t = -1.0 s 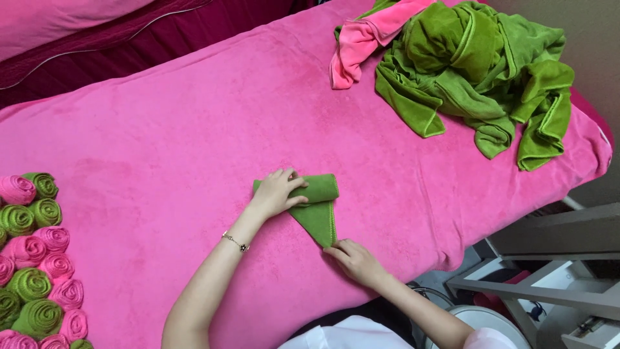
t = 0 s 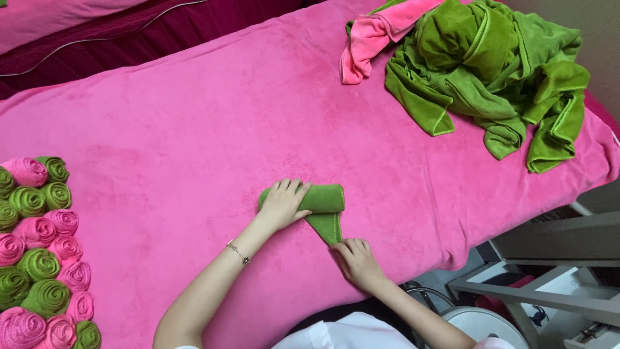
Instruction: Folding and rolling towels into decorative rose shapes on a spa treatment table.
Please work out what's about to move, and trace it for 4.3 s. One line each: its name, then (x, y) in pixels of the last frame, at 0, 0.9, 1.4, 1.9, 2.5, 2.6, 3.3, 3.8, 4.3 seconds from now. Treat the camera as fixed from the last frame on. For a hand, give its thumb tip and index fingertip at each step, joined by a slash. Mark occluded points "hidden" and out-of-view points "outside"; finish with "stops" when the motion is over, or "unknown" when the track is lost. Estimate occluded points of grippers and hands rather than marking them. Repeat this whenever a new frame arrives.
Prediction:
green towel: (312, 202) (305, 207) (309, 201) (310, 236) (315, 236) stops
left hand: (310, 213)/(308, 182) (316, 223)/(321, 203) (311, 222)/(312, 184) (317, 242)/(296, 213) (317, 231)/(316, 229) (318, 229)/(316, 226) (323, 231)/(320, 223) (325, 241)/(325, 231) (328, 241)/(327, 233)
right hand: (335, 252)/(333, 247) (344, 232)/(333, 228) (347, 213)/(338, 211) (326, 230)/(319, 234) (328, 230)/(324, 228) (329, 229)/(324, 226) (329, 229)/(324, 227) (332, 230)/(330, 228) (333, 233)/(330, 228)

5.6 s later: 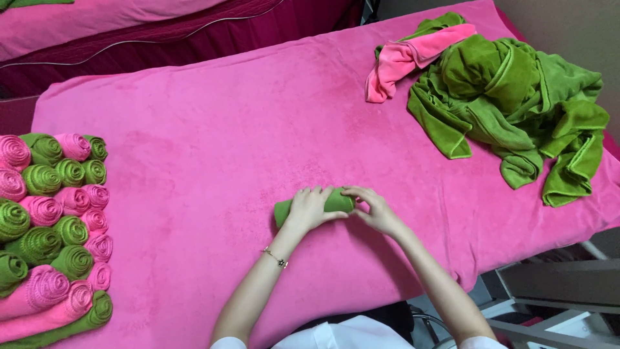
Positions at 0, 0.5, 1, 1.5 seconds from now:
green towel: (314, 207) (312, 209) (304, 224) outside
left hand: (344, 217)/(332, 191) (282, 221)/(268, 212) (308, 226)/(279, 221) outside
right hand: (348, 213)/(343, 191) (331, 213)/(334, 188) (322, 264)/(327, 249) (350, 249)/(356, 231)

